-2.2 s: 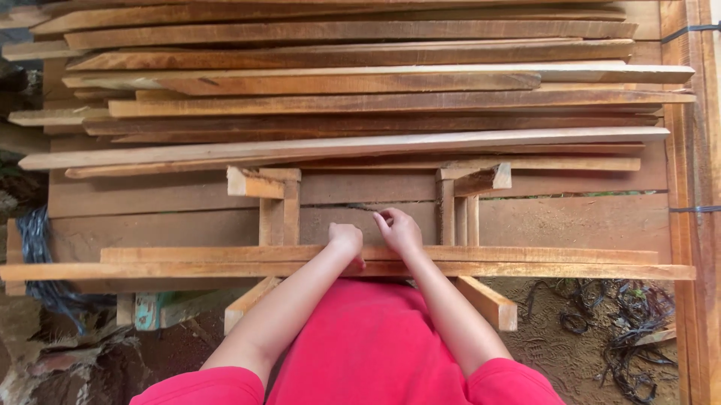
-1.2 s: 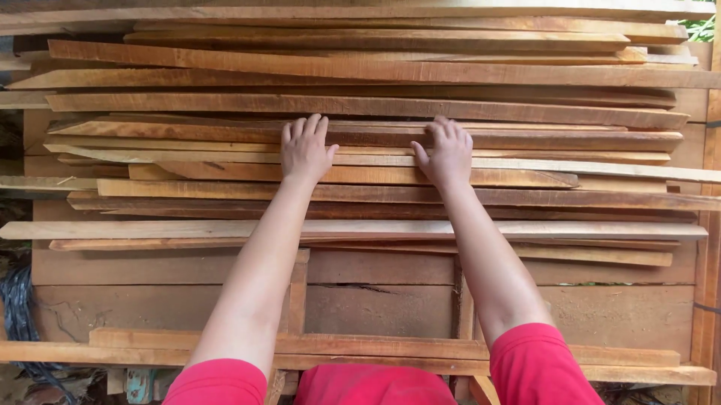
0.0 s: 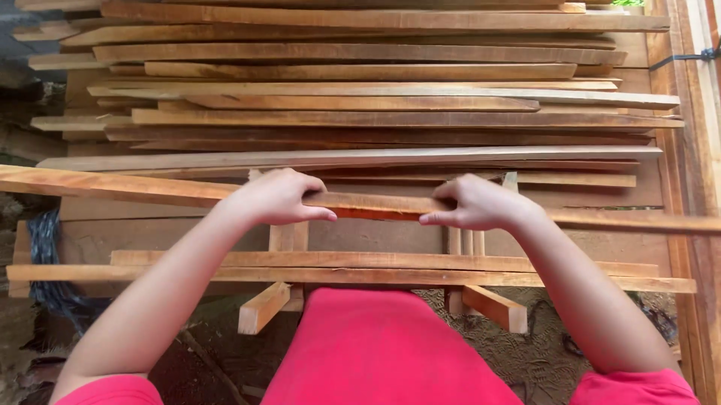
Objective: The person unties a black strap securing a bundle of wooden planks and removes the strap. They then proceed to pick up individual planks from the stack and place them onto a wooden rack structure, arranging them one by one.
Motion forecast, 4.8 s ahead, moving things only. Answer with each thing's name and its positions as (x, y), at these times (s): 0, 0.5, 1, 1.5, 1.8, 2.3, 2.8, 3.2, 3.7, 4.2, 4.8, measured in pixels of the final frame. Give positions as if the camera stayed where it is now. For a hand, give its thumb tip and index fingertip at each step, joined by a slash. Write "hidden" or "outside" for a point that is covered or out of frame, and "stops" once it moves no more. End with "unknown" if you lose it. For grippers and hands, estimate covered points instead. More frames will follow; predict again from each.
brown plank with pointed end: (372, 207) (383, 213) (370, 223) (369, 254) (368, 255) (369, 241) (370, 233) stops
left hand: (330, 219)/(321, 204) (337, 226)/(335, 212) (356, 225)/(342, 217) (351, 251)/(339, 246) (354, 271)/(340, 239) (358, 283)/(343, 243) (358, 283)/(343, 242) (359, 282)/(343, 241) (359, 281)/(346, 248) (356, 277)/(346, 258) (355, 281)/(350, 256)
right hand: (428, 223)/(436, 215) (413, 226)/(410, 206) (392, 224)/(401, 216) (390, 248)/(398, 252) (383, 262)/(396, 249) (378, 242)/(387, 235) (373, 271)/(386, 267) (376, 264)/(381, 250) (370, 268)/(382, 251) (370, 292)/(375, 257) (385, 269)/(400, 264)

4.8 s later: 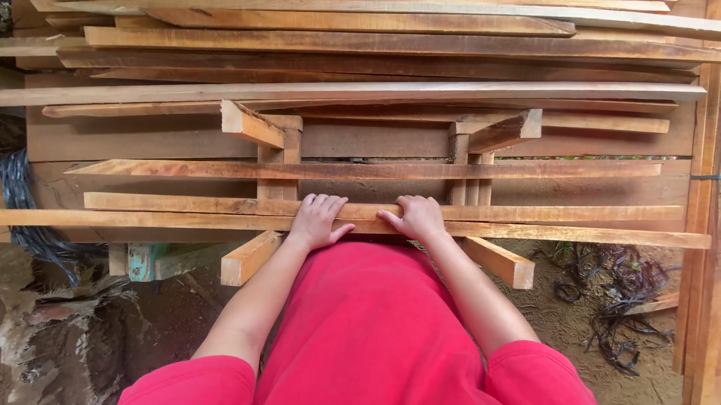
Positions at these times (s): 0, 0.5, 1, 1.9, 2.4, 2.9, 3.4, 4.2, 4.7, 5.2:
brown plank with pointed end: (366, 171) (366, 171) (366, 189) (364, 193) stops
thin golden-brown plank: (400, 43) (400, 43) (400, 43) (400, 43) (400, 43) (400, 43) (400, 43) (382, 29) (379, 81) (373, 147)
left hand: (351, 226)/(346, 199) (361, 218)/(354, 192) (354, 198)/(342, 179) (343, 233)/(342, 180) (355, 233)/(343, 179) (357, 174)/(345, 183) (359, 90)/(354, 71) (341, 41)/(331, 11) (356, 108)/(342, 68) (339, 161)/(342, 143)
right hand: (383, 214)/(399, 208) (386, 196)/(396, 178) (395, 190)/(400, 181) (380, 234)/(388, 182) (380, 203)/(391, 181) (383, 176)/(394, 183) (409, 70)/(426, 38) (436, 48)/(444, 19) (410, 108)/(419, 71) (385, 164)/(394, 144)

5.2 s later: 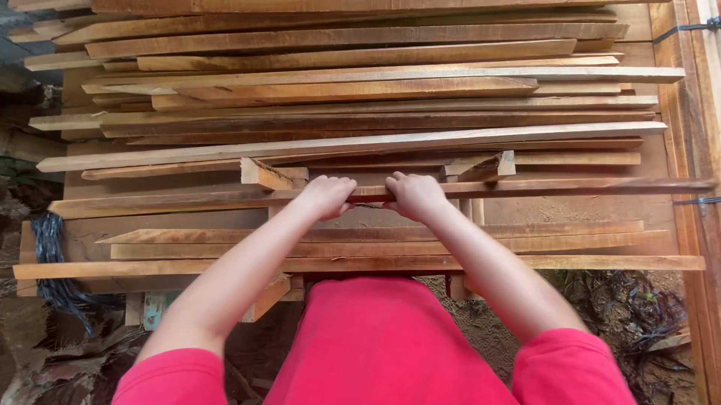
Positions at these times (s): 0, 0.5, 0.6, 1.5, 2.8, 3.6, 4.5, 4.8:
thin golden-brown plank: (377, 194) (377, 204) (378, 205) (376, 225) (377, 257) (378, 267) stops
left hand: (347, 207)/(349, 192) (354, 214)/(350, 202) (366, 213)/(354, 202) (363, 227)/(349, 222) (354, 265)/(350, 255) (355, 281)/(355, 262) stops
right hand: (389, 208)/(396, 190) (390, 212)/(396, 197) (379, 210)/(393, 201) (382, 231)/(399, 221) (390, 265)/(398, 256) (394, 281)/(395, 262) stops

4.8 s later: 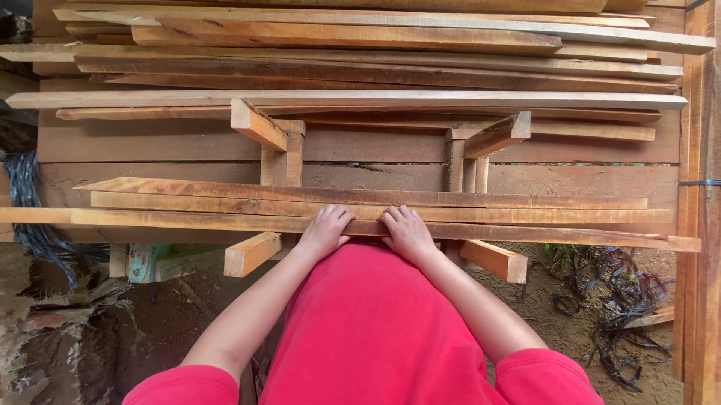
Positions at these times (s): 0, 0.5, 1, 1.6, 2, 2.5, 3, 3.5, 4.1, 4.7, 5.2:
dark brown weathered plank: (375, 71) (375, 71) (375, 71) (375, 71) (378, 58) (384, 65) (390, 42) (376, 150) (378, 163) (374, 183) (369, 191)
left hand: (348, 237)/(351, 218) (361, 225)/(350, 217) (352, 182)/(347, 185) (364, 98)/(345, 71) (352, 95)/(341, 71) (339, 82)/(335, 66) (354, 76)/(351, 7) (337, 167)/(339, 145) (345, 173)/(345, 160) (354, 176)/(339, 181) (346, 186)/(337, 187)
right hand: (387, 240)/(385, 220) (376, 226)/(385, 216) (383, 181)/(389, 187) (395, 108)/(417, 82) (399, 93)/(421, 66) (425, 90)/(431, 67) (447, 56)/(466, 36) (416, 168)/(418, 146) (397, 173)/(399, 158) (384, 180)/(402, 183) (384, 199)/(398, 185)

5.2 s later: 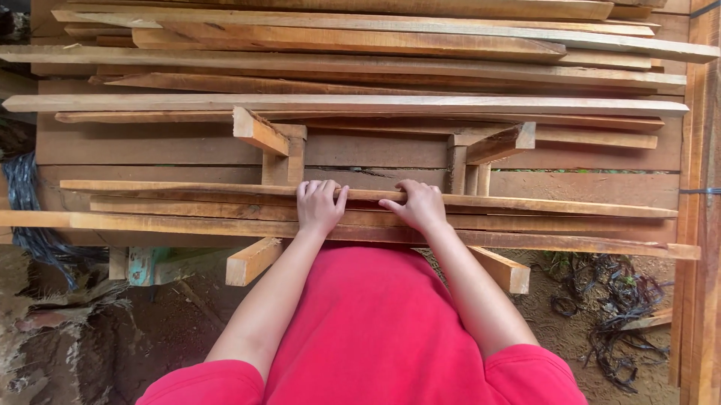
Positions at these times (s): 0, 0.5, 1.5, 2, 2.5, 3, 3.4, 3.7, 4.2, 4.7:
dark brown weathered plank: (370, 195) (370, 211) (374, 218) (367, 218) (370, 219) (369, 220) (373, 213) stops
left hand: (346, 190)/(337, 190) (351, 218)/(345, 197) (349, 225)/(344, 208) (355, 238)/(343, 208) (342, 245)/(343, 206) (344, 244)/(343, 208) (352, 220)/(342, 205) (353, 198)/(343, 192) (352, 133)/(343, 122) (334, 120)/(332, 108)
right hand: (384, 202)/(398, 188) (386, 220)/(397, 202) (381, 226)/(385, 207) (378, 246)/(381, 207) (382, 245)/(382, 207) (381, 245)/(382, 208) (379, 214)/(388, 191) (381, 201)/(391, 193) (394, 118)/(413, 93) (413, 123)/(414, 107)

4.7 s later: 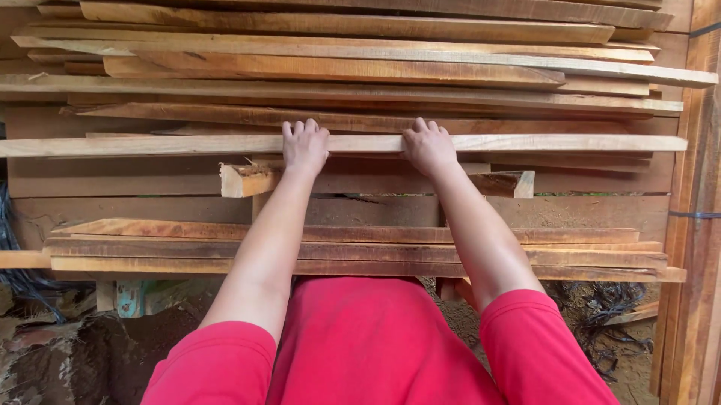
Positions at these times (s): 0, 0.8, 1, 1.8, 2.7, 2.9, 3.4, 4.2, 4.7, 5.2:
long pale whitish plank: (344, 143) (364, 226) (364, 214) (373, 198) (362, 215) (361, 217) (363, 229) (360, 238) stops
left hand: (323, 152)/(320, 138) (337, 255)/(325, 229) (342, 236)/(333, 211) (344, 207)/(343, 190) (344, 214)/(333, 211) (345, 212)/(333, 211) (344, 235)/(332, 220) (349, 254)/(337, 230) stops
right hand: (406, 154)/(407, 136) (401, 249)/(427, 231) (396, 242)/(412, 216) (392, 204)/(394, 200) (379, 219)/(391, 216) (379, 222)/(393, 216) (378, 240)/(393, 222) (377, 254)/(389, 232) stops

